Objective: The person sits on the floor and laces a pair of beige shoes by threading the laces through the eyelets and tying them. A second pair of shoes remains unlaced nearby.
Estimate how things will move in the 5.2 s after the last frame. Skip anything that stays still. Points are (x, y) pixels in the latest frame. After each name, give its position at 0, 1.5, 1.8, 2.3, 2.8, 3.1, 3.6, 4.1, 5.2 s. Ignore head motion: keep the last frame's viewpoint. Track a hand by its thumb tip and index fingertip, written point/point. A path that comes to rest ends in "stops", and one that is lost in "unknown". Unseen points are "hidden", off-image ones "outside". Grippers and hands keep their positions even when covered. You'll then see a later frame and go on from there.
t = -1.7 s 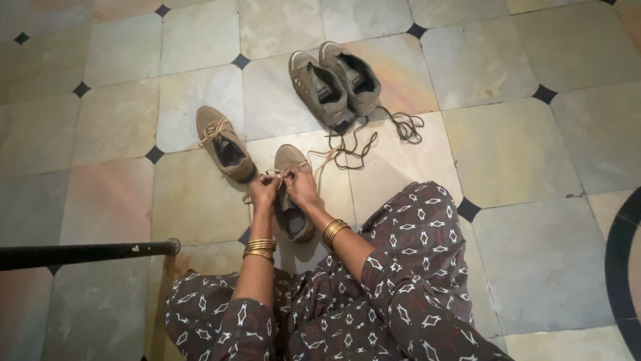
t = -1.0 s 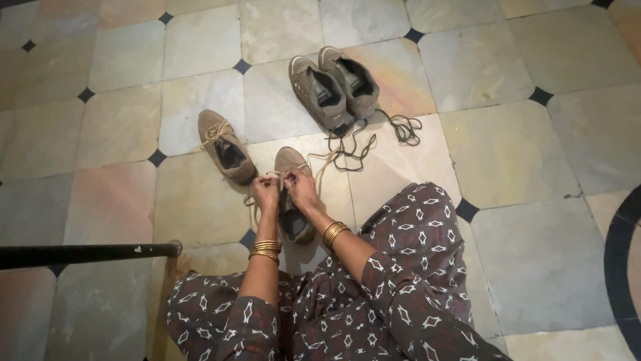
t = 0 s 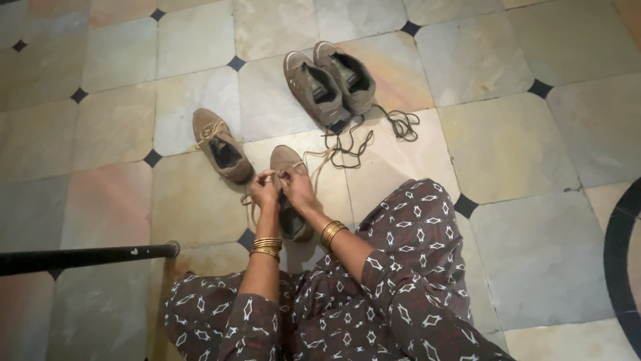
beige shoelace: (288, 171) (277, 175) (274, 170) (263, 172) (253, 180) (253, 183) (266, 170) (270, 166) (260, 176)
left hand: (268, 172)/(269, 171) (268, 181)/(263, 182) (257, 172)/(256, 172) (219, 184)/(232, 181) (189, 208)/(187, 213) (201, 206)/(197, 208) (262, 177)/(255, 172) (269, 169)/(266, 167) (237, 190)/(244, 186)

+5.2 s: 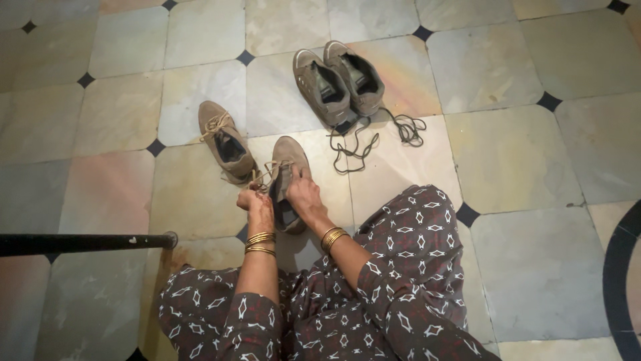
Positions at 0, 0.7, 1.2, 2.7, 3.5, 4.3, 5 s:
beige shoelace: (265, 174) (267, 172) (276, 166) (269, 140) (278, 183) (271, 176) (273, 169)
left hand: (242, 188)/(249, 184) (250, 168)/(249, 170) (272, 155)/(271, 159) (252, 96)/(257, 92) (274, 190)/(273, 190) (308, 160)/(303, 162) (312, 161)/(308, 156)

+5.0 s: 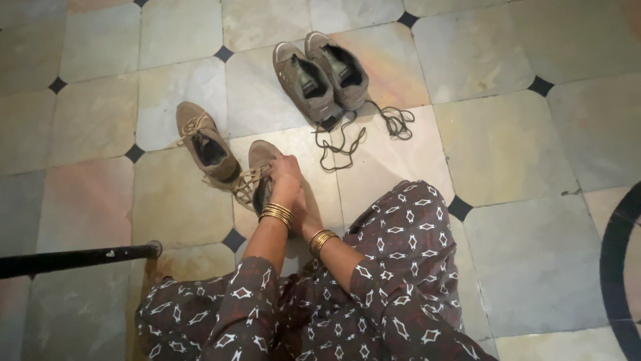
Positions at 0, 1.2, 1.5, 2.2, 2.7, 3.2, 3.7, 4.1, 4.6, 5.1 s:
beige suede shoe: (273, 187) (261, 208) (257, 207) (264, 207) stops
beige shoelace: (252, 180) (234, 205) (229, 206) (235, 210) (236, 209) (237, 208) (235, 209) (235, 208) stops
left hand: (293, 170)/(288, 165) (244, 189)/(241, 188) (248, 188)/(243, 186) (254, 190)/(250, 187) (256, 190)/(251, 189) (258, 189)/(249, 189) (255, 189)/(250, 188) (254, 190)/(250, 190) (254, 189)/(251, 189) (250, 186)/(247, 185)
right hand: (274, 203)/(274, 188) (266, 194)/(268, 189) (263, 189)/(266, 182) (270, 185)/(272, 179) (267, 186)/(268, 180) (266, 186)/(265, 179) (264, 188)/(264, 181) (263, 174)/(264, 180) (261, 181)/(262, 178) (270, 174)/(269, 174)

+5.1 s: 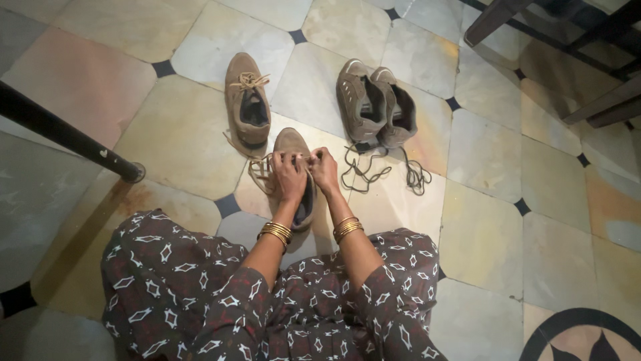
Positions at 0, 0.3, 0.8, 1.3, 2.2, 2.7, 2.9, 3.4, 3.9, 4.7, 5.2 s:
beige shoelace: (274, 164) (276, 165) (308, 159) (310, 164) (298, 157) (310, 159) (310, 162) (309, 159) (304, 159) (309, 160) (302, 159)
left hand: (300, 157)/(296, 155) (310, 165)/(303, 155) (306, 166)/(304, 159) (304, 166)/(299, 156) (311, 170)/(296, 165) (307, 170)/(296, 165) stops
right hand: (314, 157)/(313, 157) (327, 154)/(324, 153) (371, 146)/(368, 146) (357, 155)/(357, 156) (312, 160)/(316, 159) (339, 159)/(341, 161) (349, 166)/(351, 166) (325, 162)/(330, 152) (314, 163)/(317, 162) (341, 168)/(343, 167) (309, 163)/(311, 159)

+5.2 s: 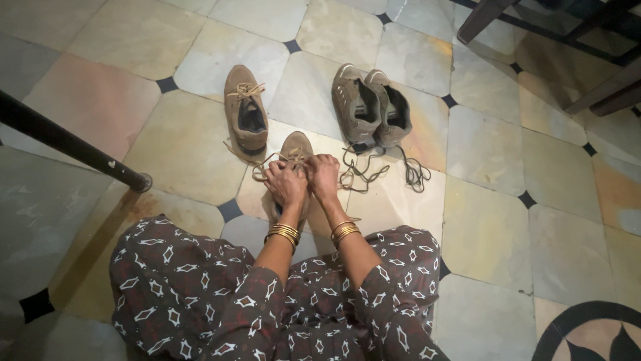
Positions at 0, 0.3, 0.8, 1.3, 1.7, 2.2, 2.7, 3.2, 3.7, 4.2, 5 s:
beige shoelace: (299, 161) (300, 162) (305, 162) (301, 161) (300, 162) (297, 159) (299, 158) (297, 158) (290, 152) (294, 137) (297, 145)
left hand: (302, 172)/(294, 163) (303, 171)/(296, 164) (303, 171)/(295, 164) (303, 171)/(294, 163) (303, 170)/(295, 165) (284, 159)/(281, 155) (284, 150)/(279, 154) (276, 148)/(276, 150) (277, 108)/(281, 109) (285, 45)/(292, 41) (301, 48)/(300, 47)
right hand: (306, 165)/(307, 161) (312, 164)/(317, 164) (337, 164)/(341, 163) (312, 167)/(314, 157) (309, 166)/(312, 164) (311, 164)/(313, 163) (311, 164)/(314, 162) (313, 165)/(316, 163) (297, 160)/(303, 158) (303, 165)/(308, 162) (307, 162)/(311, 161)

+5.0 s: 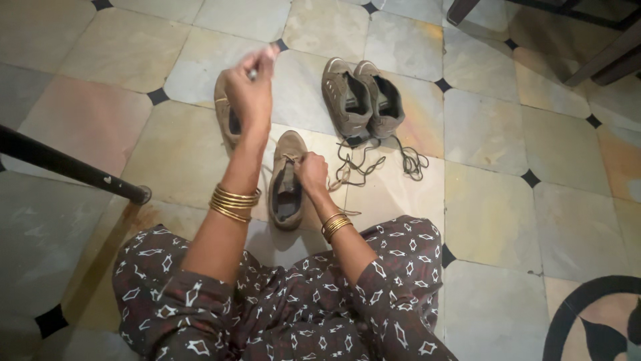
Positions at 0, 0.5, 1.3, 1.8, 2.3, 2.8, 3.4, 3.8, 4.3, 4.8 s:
beige shoelace: (277, 147) (289, 158) (273, 161) (271, 166) (271, 167) (272, 167) (275, 167) stops
left hand: (268, 50)/(268, 50) (290, 148)/(287, 146) (281, 162)/(277, 160) (287, 169)/(281, 166) (290, 173)/(284, 172) (289, 173)/(284, 170) (290, 174)/(285, 171) (287, 171)/(282, 169) stops

